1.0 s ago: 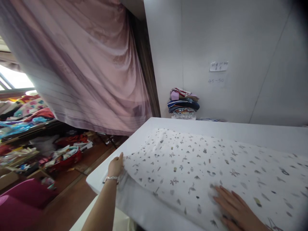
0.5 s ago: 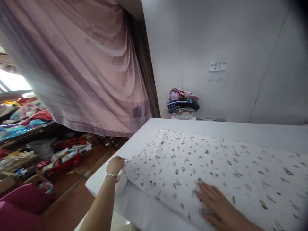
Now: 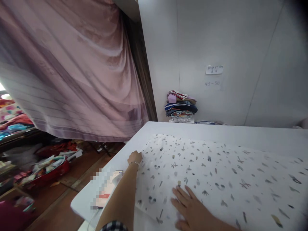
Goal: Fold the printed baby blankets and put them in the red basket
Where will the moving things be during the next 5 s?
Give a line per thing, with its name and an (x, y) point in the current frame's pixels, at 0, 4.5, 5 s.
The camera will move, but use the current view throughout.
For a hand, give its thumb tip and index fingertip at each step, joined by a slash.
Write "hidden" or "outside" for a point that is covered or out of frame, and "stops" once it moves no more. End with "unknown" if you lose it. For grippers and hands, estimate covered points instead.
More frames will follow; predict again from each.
left hand: (142, 153)/(138, 155) (149, 136)/(147, 138) (162, 139)/(160, 136)

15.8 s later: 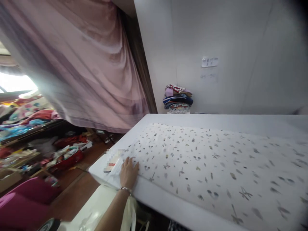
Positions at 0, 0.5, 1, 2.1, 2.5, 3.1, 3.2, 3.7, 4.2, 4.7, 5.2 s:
white printed baby blanket: (212, 160) (210, 160) (209, 160) (207, 160) (208, 160) (207, 159) (207, 158) (196, 160) (195, 160) (192, 159) (187, 158)
left hand: (136, 162)/(132, 158) (144, 159)/(138, 154) (167, 148)/(167, 143) (180, 152)/(177, 144) (181, 152)/(178, 144) (183, 151)/(179, 144) (183, 151)/(179, 144) (183, 152)/(179, 145) (170, 150)/(168, 144) (147, 156)/(143, 149) (147, 156)/(143, 150)

